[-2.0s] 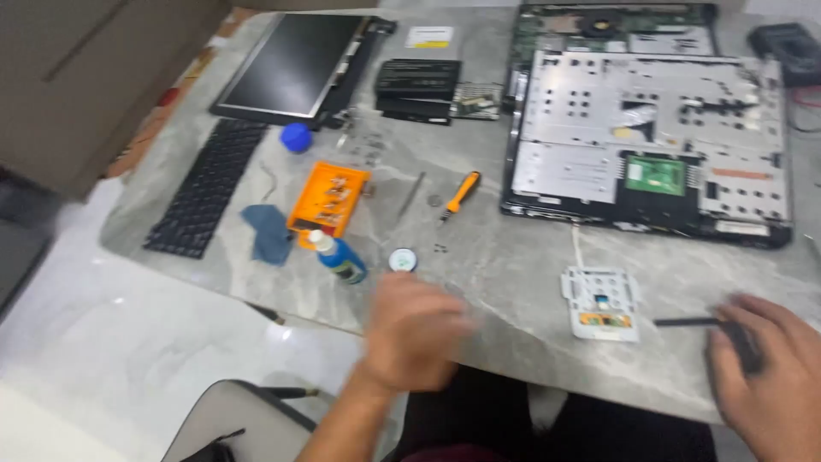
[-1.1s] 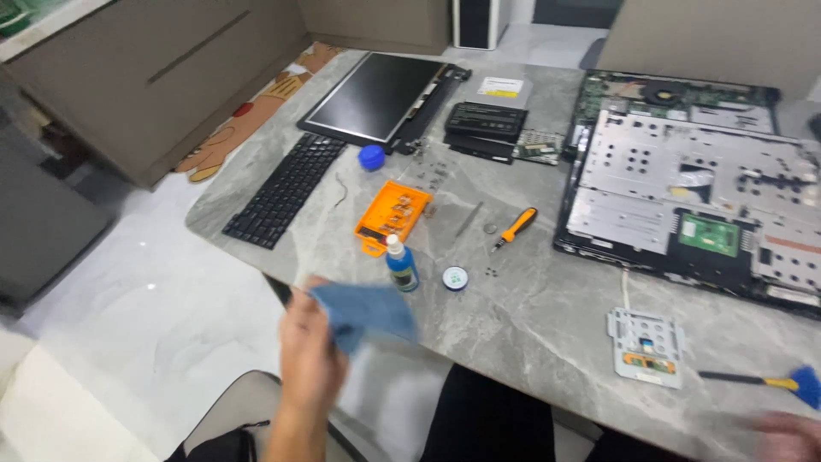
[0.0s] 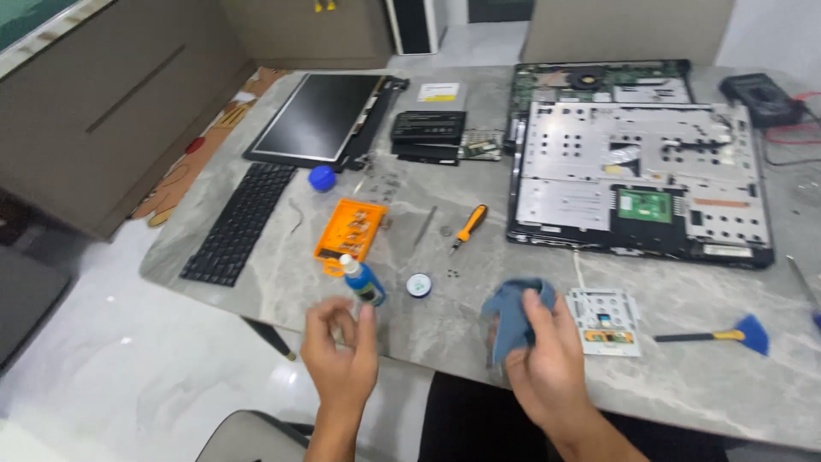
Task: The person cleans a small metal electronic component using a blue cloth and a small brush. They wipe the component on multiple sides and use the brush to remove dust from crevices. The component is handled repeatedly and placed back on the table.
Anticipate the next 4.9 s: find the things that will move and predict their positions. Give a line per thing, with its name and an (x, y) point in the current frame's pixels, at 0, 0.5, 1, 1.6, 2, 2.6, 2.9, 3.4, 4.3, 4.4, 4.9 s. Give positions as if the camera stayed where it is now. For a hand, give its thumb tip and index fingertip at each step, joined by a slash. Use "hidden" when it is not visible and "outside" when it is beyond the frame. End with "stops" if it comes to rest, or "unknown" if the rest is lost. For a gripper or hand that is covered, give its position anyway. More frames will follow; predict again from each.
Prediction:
blue cleaning cloth: (516, 316) (383, 264) (361, 269) (369, 270) (431, 279) (709, 323) (614, 292) (578, 299) (687, 289) (705, 310) (687, 358)
left hand: (372, 310)/(353, 301) (367, 289)/(339, 252) (363, 286)/(345, 257) (362, 285)/(347, 257) (380, 283)/(342, 253) (479, 329)/(450, 308) (587, 358)/(568, 264) (584, 353)/(572, 263) (592, 354)/(568, 270) (592, 354)/(569, 283) (589, 346)/(573, 290)
right hand: (527, 293)/(517, 292) (388, 272)/(393, 229) (367, 281)/(358, 252) (376, 281)/(357, 248) (438, 281)/(424, 264) (708, 328)/(704, 307) (630, 312)/(616, 285) (608, 312)/(588, 306) (705, 271)/(704, 263) (721, 283)/(707, 273) (689, 352)/(710, 339)

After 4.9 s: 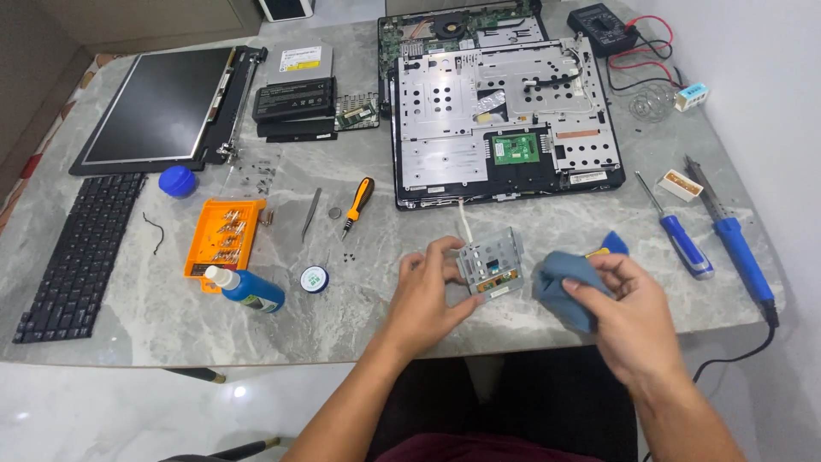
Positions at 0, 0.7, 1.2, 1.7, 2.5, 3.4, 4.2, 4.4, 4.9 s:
blue cleaning cloth: (566, 287) (555, 283) (540, 271) (548, 263) (511, 306) (568, 310) (568, 303) (533, 314) (535, 311)
small metal bracket with circuit board and ribbon cable: (490, 264) (452, 251) (471, 270) (473, 270) (468, 267) (468, 271) (478, 283) (492, 283) (489, 280)
left hand: (484, 298)/(462, 247) (459, 286)/(450, 249) (486, 308)/(487, 283) (483, 313)/(489, 285) (477, 313)/(483, 289) (477, 313)/(472, 280) (488, 321)/(489, 287) (499, 330)/(504, 309) (496, 326)/(501, 308)
right hand: (567, 281)/(581, 264) (573, 280)/(582, 261) (519, 313)/(571, 258) (532, 296)/(545, 279) (533, 328)/(517, 314) (603, 284)/(601, 273) (566, 288)/(588, 281) (524, 301)/(527, 292) (524, 300)/(528, 288)

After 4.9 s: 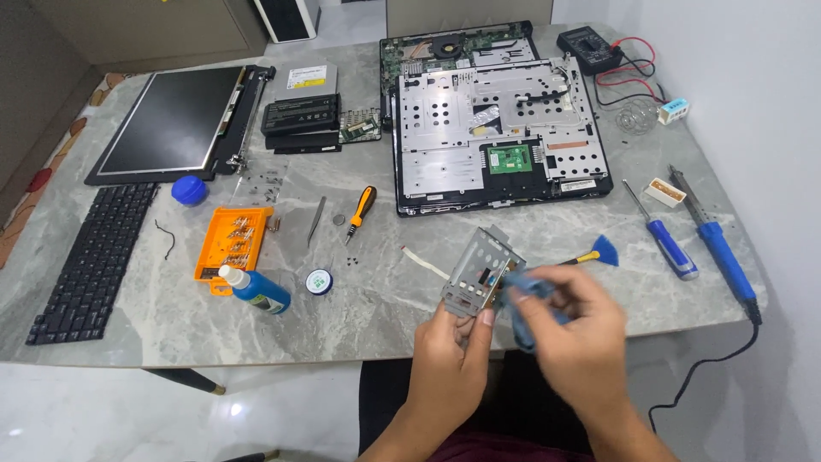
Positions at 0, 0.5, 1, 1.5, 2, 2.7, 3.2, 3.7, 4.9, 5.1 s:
blue cleaning cloth: (527, 303) (517, 313) (548, 295) (556, 285) (527, 278) (519, 297) (511, 304) (509, 297) (538, 309) (497, 319)
small metal bracket with circuit board and ribbon cable: (484, 272) (488, 274) (453, 274) (436, 287) (461, 295) (460, 293) (469, 292) (473, 293) (464, 289) (462, 285)
left hand: (491, 315)/(496, 300) (494, 317)/(502, 302) (463, 309)/(455, 276) (390, 284)/(423, 261) (428, 292)/(462, 275) (431, 290)/(465, 272) (449, 295)/(485, 277) (455, 297)/(490, 288) (429, 290)/(470, 266) (432, 295)/(471, 268)
right hand: (517, 293)/(521, 281) (505, 298)/(508, 291) (579, 262)/(568, 254) (587, 270)/(569, 246) (508, 302)/(532, 264) (515, 314)/(514, 299) (513, 316)/(503, 311) (512, 313)/(499, 306) (533, 325)/(527, 308) (497, 340)/(487, 318)

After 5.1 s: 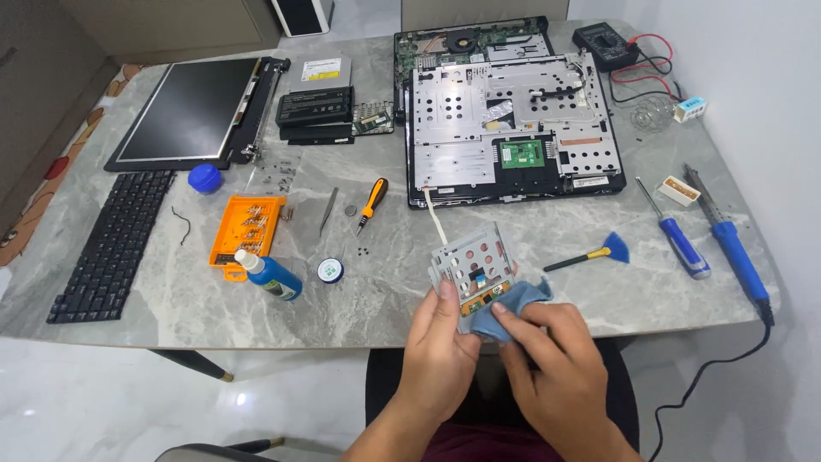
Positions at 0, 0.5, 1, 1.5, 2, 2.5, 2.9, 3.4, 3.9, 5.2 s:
blue cleaning cloth: (509, 309) (510, 299) (493, 327) (554, 287) (541, 276) (545, 277) (539, 289) (630, 271) (551, 288) (601, 288)
small metal bracket with circuit board and ribbon cable: (476, 275) (477, 275) (471, 278) (502, 305) (493, 296) (491, 292) (499, 296) (502, 271) (496, 291) (507, 294)
left hand: (446, 283)/(485, 259) (449, 285)/(489, 261) (440, 287)/(478, 262) (476, 297)/(508, 289) (470, 285)/(503, 284) (470, 280)/(505, 278) (478, 278)/(501, 284) (475, 281)/(488, 256) (476, 285)/(496, 290) (481, 303)/(476, 258)
right hand: (509, 330)/(500, 308) (504, 319)/(499, 304) (492, 349)/(481, 333) (547, 277)/(547, 264) (526, 287)/(527, 250) (540, 276)/(536, 232) (535, 264)/(538, 285) (611, 263)/(659, 231) (541, 308)/(553, 310) (596, 282)/(620, 287)

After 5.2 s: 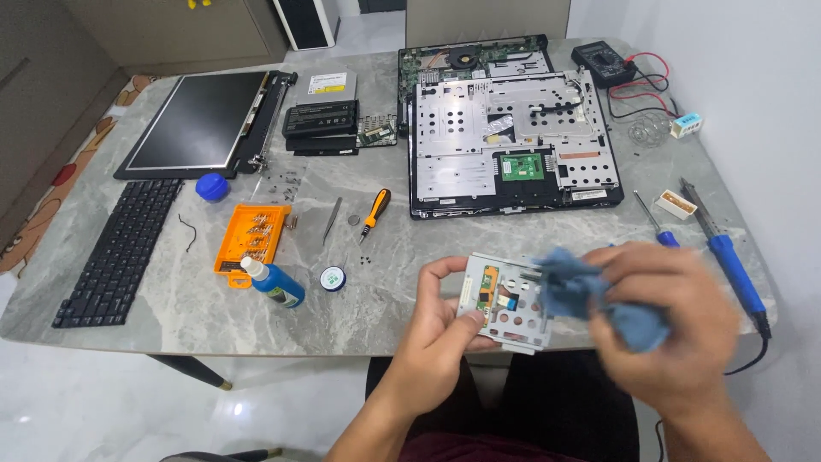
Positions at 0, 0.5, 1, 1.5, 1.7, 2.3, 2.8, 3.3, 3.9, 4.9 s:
blue cleaning cloth: (593, 296) (537, 314) (548, 316) (637, 317) (618, 328) (514, 297) (509, 299) (586, 284) (547, 290) (547, 290)
small metal bracket with circuit board and ribbon cable: (504, 303) (430, 273) (439, 268) (483, 286) (495, 286) (496, 280) (501, 281) (486, 290) (463, 285) (502, 270)
small brush with blue bristles: (593, 263) (593, 263) (593, 263) (593, 263) (593, 263) (593, 263) (593, 263) (585, 268) (581, 271) (633, 280)
left hand: (478, 311)/(475, 267) (407, 279)/(401, 258) (429, 280)/(412, 257) (469, 298)/(456, 260) (479, 303)/(467, 260) (490, 308)/(496, 293) (487, 307)/(496, 285) (475, 296)/(481, 279) (452, 288)/(453, 263) (490, 283)/(473, 235)
right hand: (590, 291)/(613, 297) (539, 339)/(536, 312) (557, 300)/(568, 300) (716, 309)/(683, 285) (660, 315)/(661, 316) (528, 304)/(516, 283) (523, 303)/(512, 285) (616, 261)/(618, 249) (593, 275)/(585, 259) (629, 277)/(634, 264)

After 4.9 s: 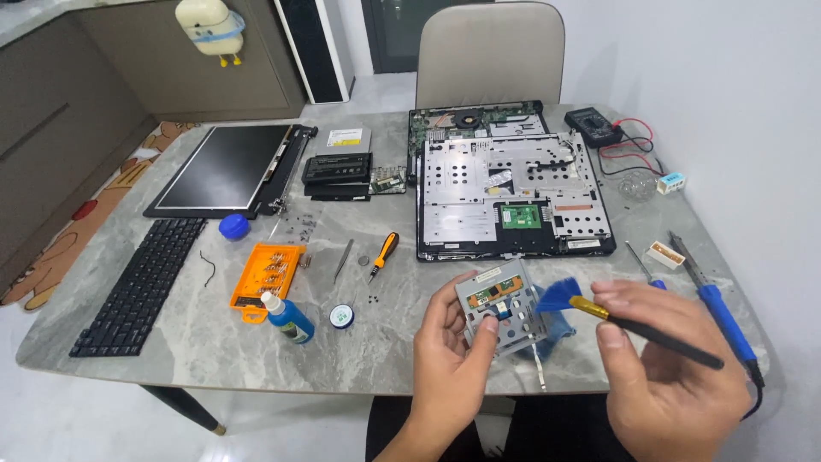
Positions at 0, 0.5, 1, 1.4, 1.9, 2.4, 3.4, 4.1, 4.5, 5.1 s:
small metal bracket with circuit board and ribbon cable: (502, 309) (510, 305) (505, 307) (506, 310) (507, 296) (499, 293) (507, 299) (505, 307) (508, 305) (501, 314)
small brush with blue bristles: (609, 316) (601, 324) (556, 329) (561, 319) (527, 306) (516, 307) (522, 314) (541, 310) (532, 323) (548, 312)
left hand: (491, 321)/(475, 277) (500, 324)/(482, 277) (502, 327)/(486, 283) (500, 327)/(485, 284) (502, 312)/(490, 275) (494, 309)/(483, 274) (501, 319)/(491, 284) (498, 320)/(488, 287) (500, 323)/(490, 299) (498, 322)/(485, 297)
right hand: (611, 316)/(615, 304) (612, 332)/(629, 327) (558, 341)/(565, 334) (563, 334)/(576, 330) (530, 319)/(532, 312) (524, 320)/(528, 310) (522, 330)/(527, 323) (544, 325)/(553, 320) (538, 336)/(548, 330) (544, 329)/(554, 324)

